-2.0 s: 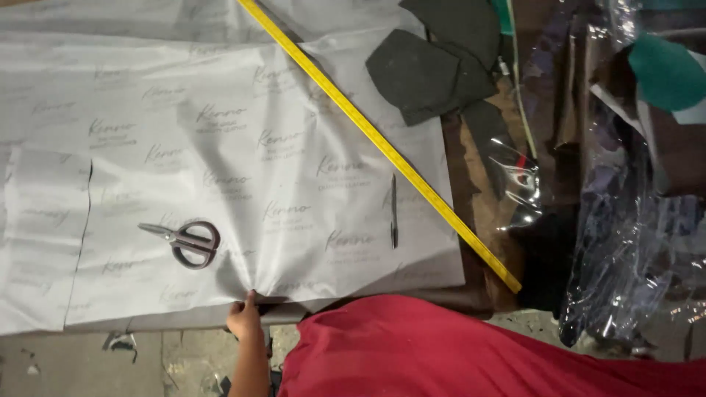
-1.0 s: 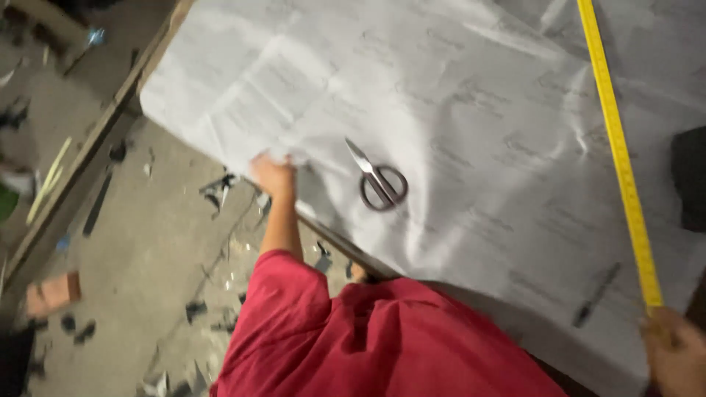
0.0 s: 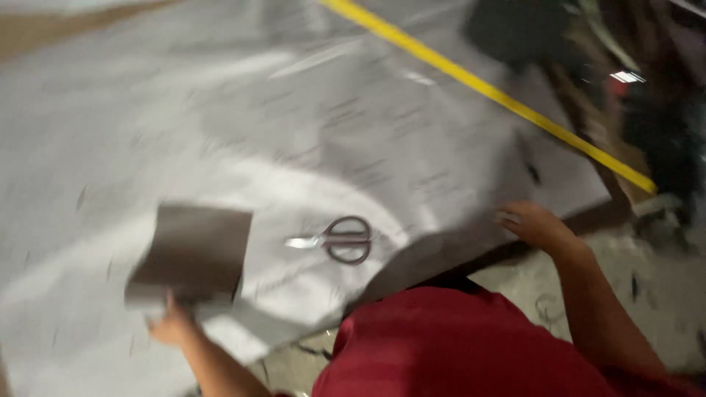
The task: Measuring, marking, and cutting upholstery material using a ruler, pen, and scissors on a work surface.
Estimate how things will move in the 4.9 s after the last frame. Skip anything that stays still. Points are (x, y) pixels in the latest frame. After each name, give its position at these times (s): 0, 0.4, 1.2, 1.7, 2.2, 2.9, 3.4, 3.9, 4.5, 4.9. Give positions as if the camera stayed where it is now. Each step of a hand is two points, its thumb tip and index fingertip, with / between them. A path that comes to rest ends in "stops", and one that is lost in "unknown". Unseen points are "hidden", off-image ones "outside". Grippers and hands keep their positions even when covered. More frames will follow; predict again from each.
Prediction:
long yellow ruler: (485, 90) (485, 90) (485, 90) (485, 90) (435, 83) (351, 231) (270, 258) (270, 258) (305, 263) (302, 282)
maroon-handled scissors: (335, 239) (335, 239) (335, 239) (335, 239) (335, 239) (335, 239) (336, 230) (353, 210) (371, 190) (371, 190)
black pen: (528, 159) (528, 159) (528, 159) (528, 159) (533, 131) (407, 283) hidden hidden (276, 303) (269, 312)
right hand: (497, 222)/(496, 212) (470, 219)/(462, 202) outside (502, 169)/(505, 159) (519, 146)/(533, 128) (401, 282)/(399, 260) (332, 258)/(336, 238) (296, 213)/(298, 202) (292, 300)/(287, 285) (286, 308)/(282, 291)

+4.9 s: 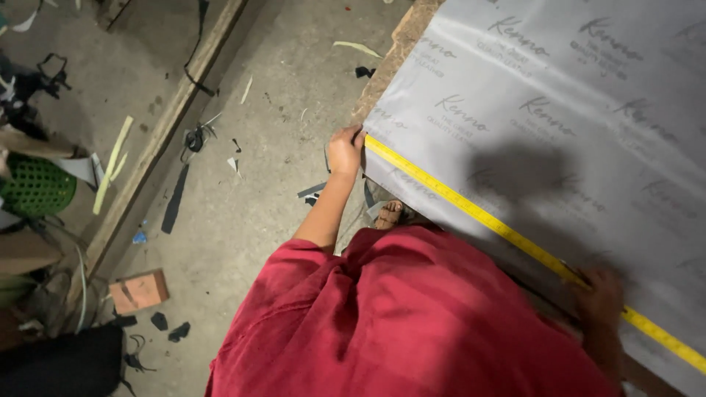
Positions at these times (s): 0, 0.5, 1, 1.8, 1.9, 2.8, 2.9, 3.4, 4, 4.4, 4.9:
long yellow ruler: (535, 251) (538, 270) (533, 269) (524, 266) (524, 265) (542, 275) (540, 274) (539, 202) (574, 219) stops
black pen: (577, 275) (601, 285) (629, 296) (627, 297) (622, 295) (607, 281) (611, 280) (610, 272) (649, 250) (652, 211) (636, 198)
left hand: (363, 133)/(360, 124) (361, 135)/(356, 120) (361, 127)/(352, 114) (361, 127)/(353, 116) (361, 127)/(353, 116) (360, 129)/(354, 117) (356, 129)/(351, 118) (387, 77)/(387, 64) (391, 70)/(391, 55) (394, 66)/(389, 53) (400, 69)/(397, 55)
right hand: (565, 279)/(576, 263) (560, 279)/(577, 266) (600, 288)/(595, 286) (581, 262)/(587, 264) (576, 260)/(575, 265) (576, 261)/(576, 267) (586, 271)/(584, 269) (604, 246)/(606, 237) (627, 211)/(626, 214) (610, 192)/(609, 194) (619, 186)/(619, 189)

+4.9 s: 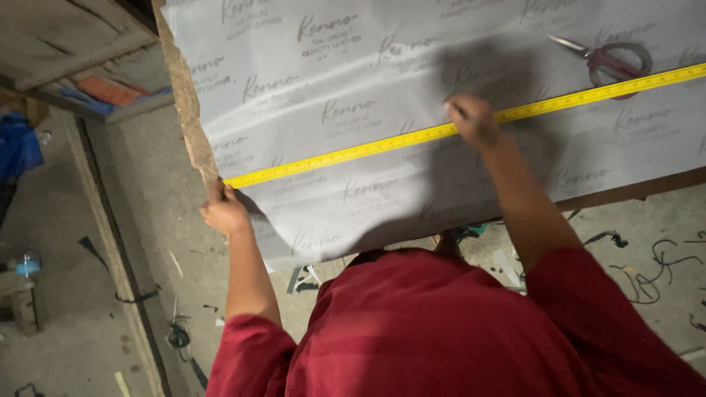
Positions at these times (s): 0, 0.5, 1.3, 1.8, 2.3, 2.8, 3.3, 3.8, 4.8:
long yellow ruler: (469, 125) (484, 251) (476, 255) (471, 241) (461, 220) (469, 216) (473, 210) (476, 241) (436, 123)
black pen: (461, 109) (482, 202) (516, 356) (548, 288) (462, 50) (485, 62) (473, 93) (543, 282) (508, 115)
left hand: (230, 184)/(216, 179) (380, 151)/(350, 120) (453, 166)/(446, 131) (450, 169)/(444, 126) (446, 173)/(442, 126) (452, 177)/(449, 124) (463, 175)/(451, 120) (448, 179)/(435, 126) (273, 160)/(224, 169)
right hand: (446, 107)/(449, 110) (480, 258)/(499, 256) (489, 302)/(497, 308) (521, 236)/(520, 241) (427, 70)/(433, 78) (454, 74)/(455, 77) (452, 82)/(447, 89) (527, 263)/(520, 252) (499, 110)/(495, 94)

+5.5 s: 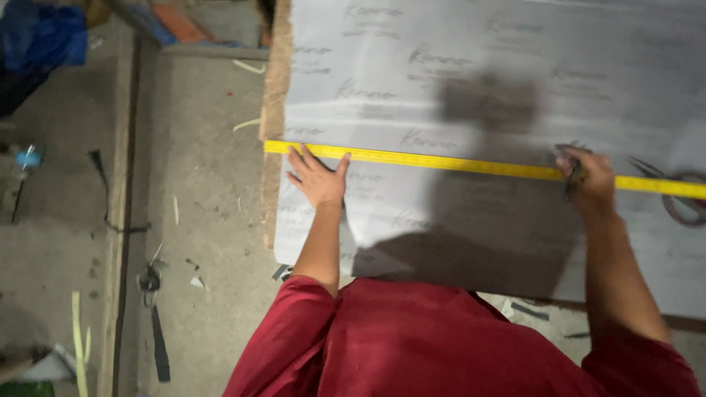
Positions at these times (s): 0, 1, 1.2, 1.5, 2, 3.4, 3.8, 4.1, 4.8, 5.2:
long yellow ruler: (513, 170) (512, 164) (531, 177) (598, 173) hidden outside outside outside hidden hidden
maroon-handled scissors: (678, 190) (678, 190) (678, 190) (678, 190) (678, 190) (504, 316) (496, 291) (504, 279) (514, 220) (517, 202)
black pen: (574, 176) (546, 171) (545, 174) (603, 209) hidden (665, 153) stops
left hand: (349, 155)/(298, 145) (351, 151)/(302, 140) (350, 150)/(301, 139) (425, 225)/(403, 190) (484, 289)/(506, 263) (496, 281)/(492, 280) (501, 284)/(495, 284) (499, 283)/(493, 283) (501, 283)/(496, 287) (496, 281)/(493, 281)
right hand: (556, 160)/(559, 148) (521, 165)/(520, 158) (535, 176)/(546, 162) (610, 178)/(612, 180) outside (521, 345)/(508, 327) (487, 311)/(487, 306) (501, 289)/(494, 292) (509, 209)/(504, 218) (515, 191)/(507, 204)

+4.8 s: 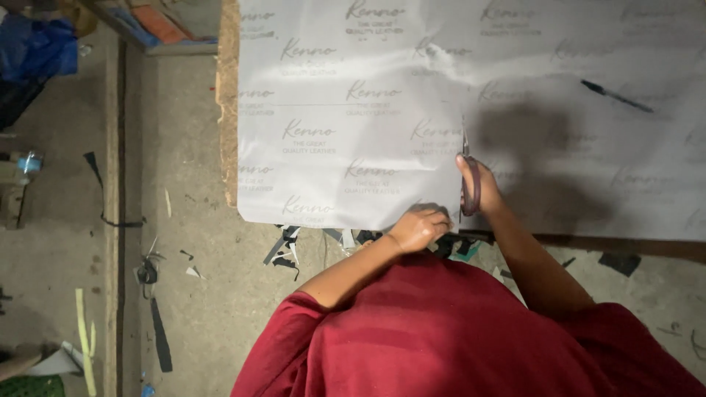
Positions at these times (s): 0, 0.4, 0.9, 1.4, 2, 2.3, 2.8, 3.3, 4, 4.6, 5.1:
maroon-handled scissors: (468, 171) (468, 153) (499, 118) (497, 100) (448, 101) (413, 101) (347, 103) (273, 101) (531, 113) (562, 151) (562, 151)
larger brown leather piece with white backing: hidden hidden (347, 168) (347, 168) (347, 168) (347, 168) (347, 168) (347, 168) (359, 172) (402, 163) (403, 160)
left hand: (448, 225)/(445, 230) (444, 224)/(443, 225) (429, 223)/(429, 220) (459, 195)/(470, 162) (474, 201)/(475, 165) (475, 200)/(475, 164) (472, 188)/(471, 169) (468, 190)/(475, 164) (260, 210)/(256, 217) (404, 173)/(403, 159) (397, 171)/(392, 150)
right hand: (457, 157)/(458, 169) (460, 138)/(458, 155) (486, 112)/(493, 126) (489, 113)/(490, 111) (441, 115)/(439, 110) (401, 114)/(400, 107) (338, 117)/(342, 108) (253, 114)/(270, 106) (515, 119)/(530, 108) (456, 172)/(452, 177) (453, 172)/(466, 168)

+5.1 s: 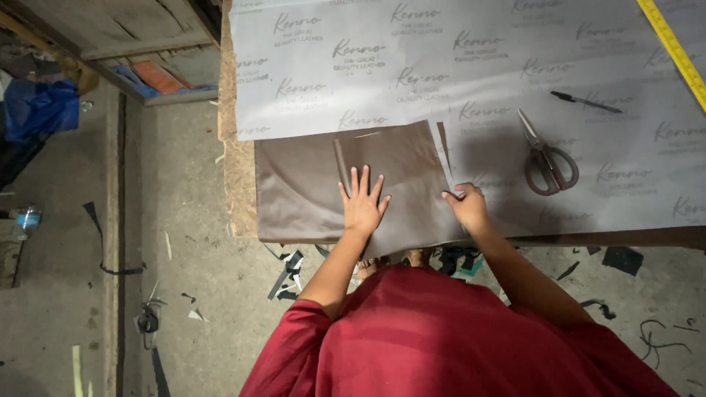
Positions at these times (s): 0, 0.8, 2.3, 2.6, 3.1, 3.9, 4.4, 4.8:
maroon-handled scissors: (545, 158) (545, 158) (545, 158) (545, 158) (545, 158) (545, 158) (551, 161) (522, 241)
larger brown leather piece with white backing: (395, 185) (405, 195) (408, 198) (410, 199) (423, 197) (413, 188) (416, 187) (427, 192)
left hand: (390, 197)/(383, 177) (366, 178)/(354, 177) (378, 168)/(372, 162) (381, 166)/(375, 159) (475, 192)/(475, 180) (471, 210)/(478, 198) (478, 211)/(483, 195) (486, 214)/(499, 203)
right hand: (444, 193)/(456, 188) (451, 199)/(458, 191) (457, 220)/(460, 220) (458, 228)/(459, 219) (451, 228)/(451, 223) (524, 188)/(530, 178) (536, 183)/(557, 160) (506, 243)/(504, 232)

